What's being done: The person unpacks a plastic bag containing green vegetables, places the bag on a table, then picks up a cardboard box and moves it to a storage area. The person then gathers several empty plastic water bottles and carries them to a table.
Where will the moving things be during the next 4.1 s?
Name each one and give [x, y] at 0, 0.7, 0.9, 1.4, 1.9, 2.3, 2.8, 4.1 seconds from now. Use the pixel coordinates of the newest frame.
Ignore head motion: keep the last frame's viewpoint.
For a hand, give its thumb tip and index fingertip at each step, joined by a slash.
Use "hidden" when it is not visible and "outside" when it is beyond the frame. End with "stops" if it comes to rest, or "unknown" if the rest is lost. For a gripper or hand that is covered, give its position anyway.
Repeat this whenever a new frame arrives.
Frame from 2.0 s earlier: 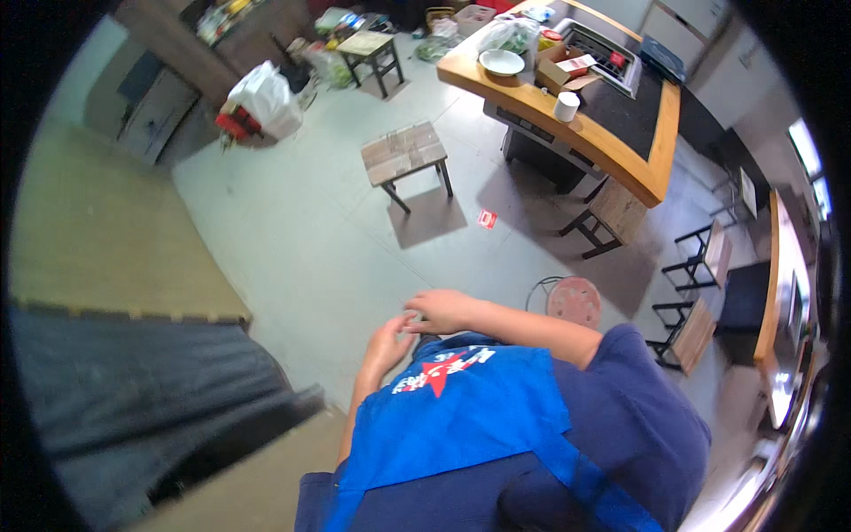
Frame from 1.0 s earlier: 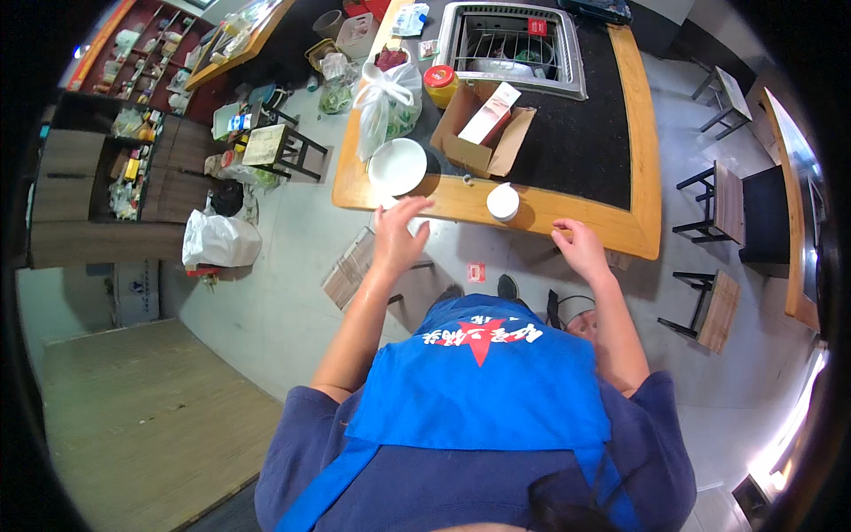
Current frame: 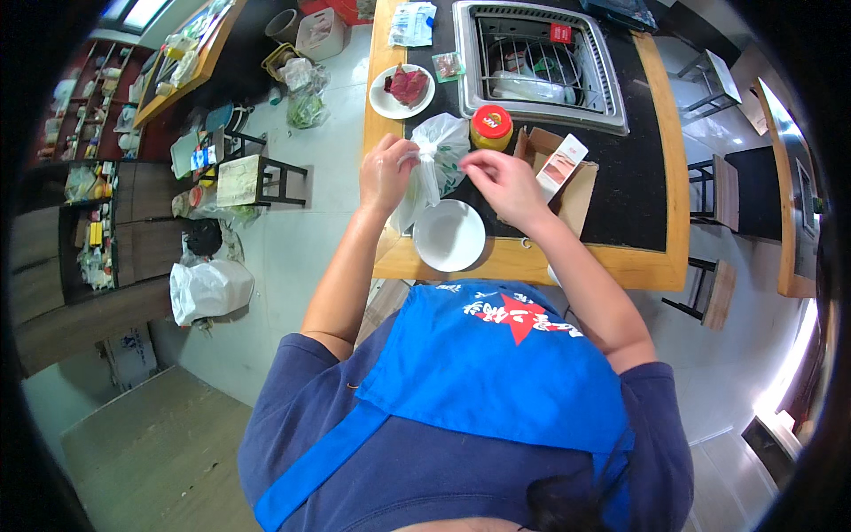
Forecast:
clear plastic bag of green grapes: [433, 160] [429, 182] [441, 178] [439, 179] [439, 178] [444, 184] [441, 184] [431, 178]
left hand: [415, 160]/[415, 151] [400, 169]/[400, 158] [422, 173]/[419, 160] [419, 167]/[415, 165] [423, 164]/[417, 162] [434, 173]/[423, 160] [434, 167]/[432, 164] [387, 173]/[389, 165]
right hand: [471, 172]/[466, 165] [441, 174]/[439, 166] [441, 166]/[441, 166] [441, 156]/[445, 178] [438, 180]/[439, 170] [435, 182]/[452, 183] [439, 180]/[452, 175] [449, 199]/[444, 161]

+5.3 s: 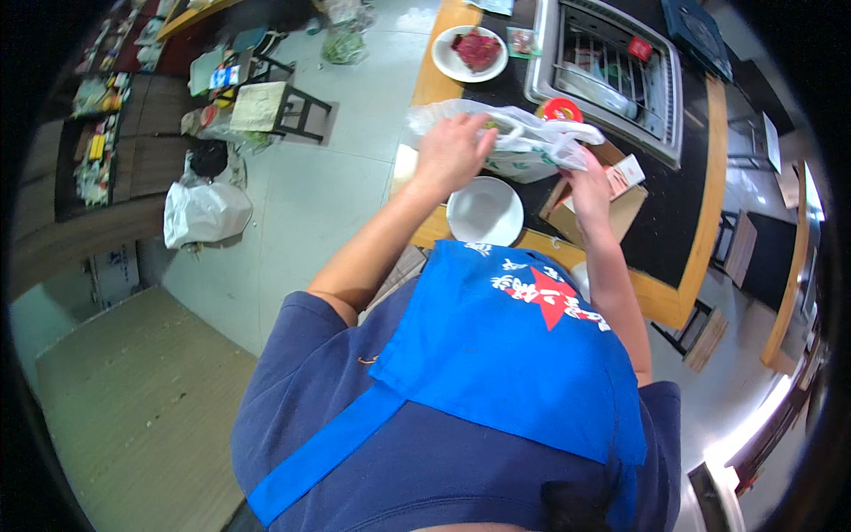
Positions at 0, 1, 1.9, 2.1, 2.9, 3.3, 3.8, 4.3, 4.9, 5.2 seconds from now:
clear plastic bag of green grapes: [516, 142] [491, 153] [486, 139] [481, 139] [479, 147] [483, 145] [488, 130] [467, 142] [483, 141] [467, 134]
single green grape: hidden hidden hidden hidden hidden hidden [510, 154] [608, 510] hidden hidden
left hand: [489, 139]/[484, 119] [463, 173]/[472, 102] [464, 117]/[455, 113] [465, 117]/[467, 108] [454, 131]/[468, 123] [462, 129]/[457, 126] [504, 176]/[511, 156] outside/[629, 512] [464, 97]/[456, 88] [448, 143]/[420, 114]
right hand: [571, 156]/[562, 139] [562, 163]/[549, 153] [534, 141]/[519, 137] [526, 141]/[514, 139] [528, 146]/[515, 148] [533, 146]/[517, 149] [538, 147]/[521, 149] [536, 146]/[520, 146] [541, 150]/[546, 143] [507, 164]/[516, 123]

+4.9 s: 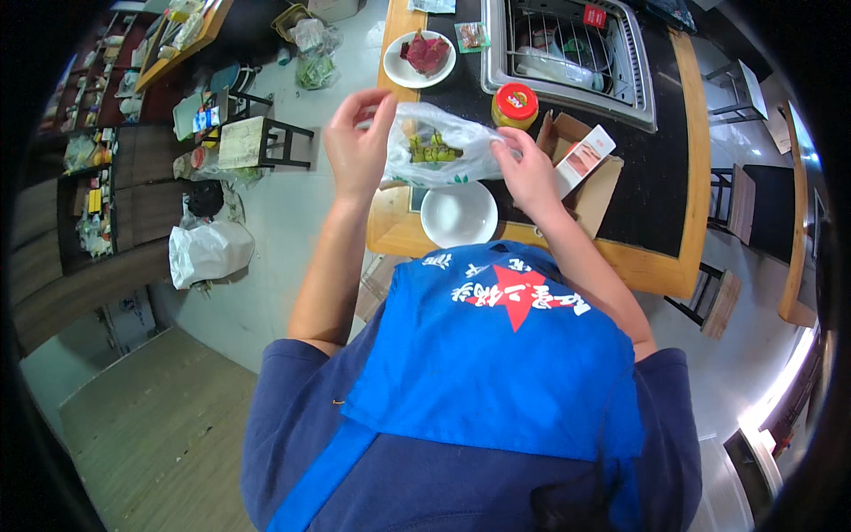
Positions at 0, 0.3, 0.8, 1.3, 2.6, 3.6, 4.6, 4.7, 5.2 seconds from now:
clear plastic bag of green grapes: [436, 146] [419, 144] [408, 132] [423, 129] [442, 141] [439, 140] [452, 147] [443, 149] [445, 157]
left hand: [397, 111]/[390, 103] [408, 154]/[376, 132] [298, 121]/[298, 115] [334, 113]/[326, 99] [417, 106]/[414, 102] [387, 107]/[385, 115] [422, 118]/[422, 114] [423, 118]/[427, 106] [447, 126]/[448, 123]
right hand: [494, 143]/[502, 134] [459, 166]/[458, 123] [502, 138]/[524, 119] [462, 112]/[474, 109] [429, 104]/[428, 106] [485, 151]/[504, 162] [442, 121]/[443, 119] [438, 129]/[443, 124] [463, 124]/[470, 123]

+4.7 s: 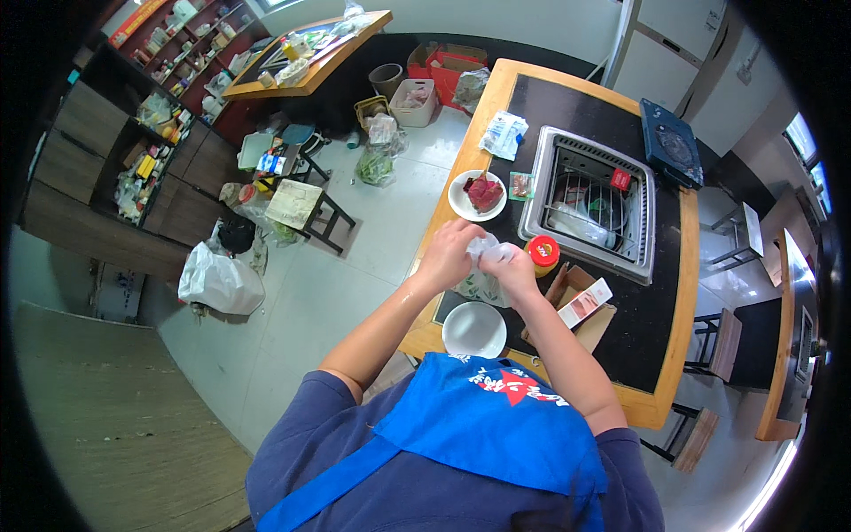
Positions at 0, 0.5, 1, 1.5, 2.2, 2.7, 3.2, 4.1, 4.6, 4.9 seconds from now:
clear plastic bag of green grapes: [481, 277] [480, 284] [504, 267] [486, 251] [538, 275] [538, 275] [538, 275] [420, 225] [343, 464] [373, 519]
open brown cardboard box: [578, 309] [578, 309] [578, 309] [578, 309] [578, 309] [592, 318] [572, 321] [635, 329] [589, 358] [478, 407]
orange and white carton: [584, 303] [584, 303] [584, 303] [584, 303] [584, 303] [603, 294] [601, 305] [647, 334] [606, 363] [483, 424]
left hand: [476, 249]/[482, 241] [488, 260]/[489, 258] [489, 283]/[491, 240] [442, 237]/[446, 223] [522, 266]/[534, 243] [578, 318]/[574, 291] [574, 305]/[573, 277] [381, 244]/[373, 233] [329, 474]/[322, 473] [358, 519]/[355, 519]
right hand: [483, 261]/[488, 258] [502, 261]/[508, 261] [588, 324]/[589, 317] [605, 350]/[613, 348] [583, 346]/[604, 341] [572, 344]/[573, 347] [579, 333]/[577, 338] [640, 352]/[638, 350] [606, 370]/[602, 359] [509, 408]/[505, 402]

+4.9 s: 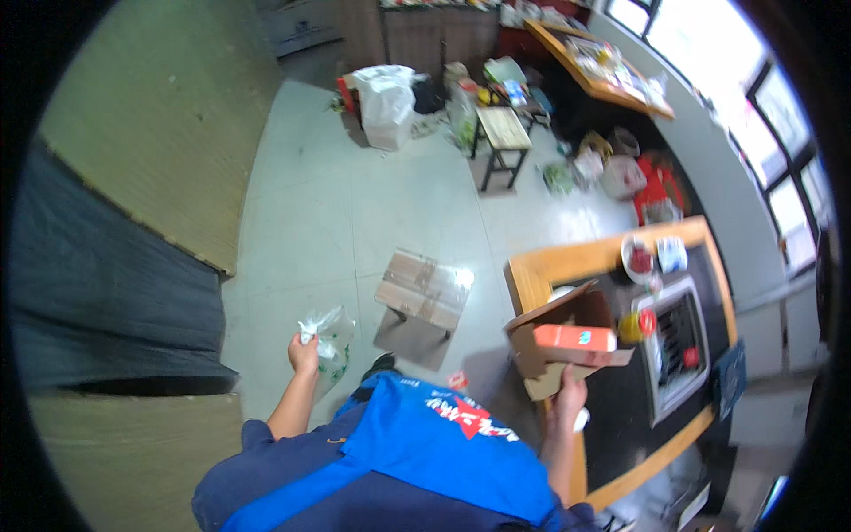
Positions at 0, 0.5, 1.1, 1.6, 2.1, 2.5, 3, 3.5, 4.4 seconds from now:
clear plastic bag of green grapes: [328, 346] [271, 234] [240, 163] [289, 79] [360, 17] outside outside hidden hidden
open brown cardboard box: [562, 340] [339, 198] [289, 128] [349, 70] [390, 47] [394, 52] [388, 39] [363, 26] [280, 31]
orange and white carton: [577, 343] [343, 190] [295, 120] [351, 63] [393, 43] [395, 47] [388, 33] [365, 21] [284, 26]
left hand: [314, 333]/[309, 331] [268, 253]/[267, 246] [239, 170]/[241, 171] [290, 85]/[292, 86] [361, 21]/[364, 22] outside outside [344, 44]/[348, 45] [269, 32]/[272, 32]
right hand: [567, 368]/[562, 365] [349, 207]/[349, 212] [299, 124]/[299, 130] [351, 68]/[352, 72] [389, 48]/[390, 52] [386, 53]/[389, 59] [380, 38]/[382, 45] [362, 26]/[363, 30] [287, 31]/[289, 33]

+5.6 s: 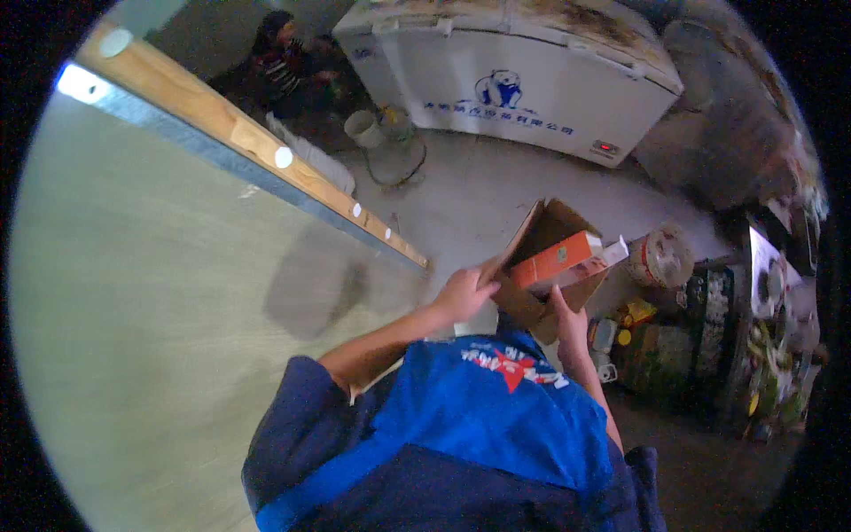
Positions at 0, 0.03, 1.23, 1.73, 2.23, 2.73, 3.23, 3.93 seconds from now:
open brown cardboard box: [549, 269] [548, 252] [327, 121] [234, 172] [222, 178] [226, 172] hidden hidden
orange and white carton: [562, 263] [561, 244] [315, 111] [227, 166] [217, 172] [223, 165] hidden hidden
left hand: [495, 284]/[492, 262] [495, 271]/[492, 250] [332, 135]/[332, 147] [239, 182]/[236, 195] [221, 187]/[217, 197] [298, 178]/[291, 178] [403, 124]/[402, 123] [591, 102]/[593, 105]
right hand: [554, 286]/[552, 288] [554, 271]/[552, 274] [432, 57]/[433, 72] [370, 64]/[373, 77] [335, 76]/[340, 87] [359, 70]/[362, 81] [517, 69]/[513, 77] outside

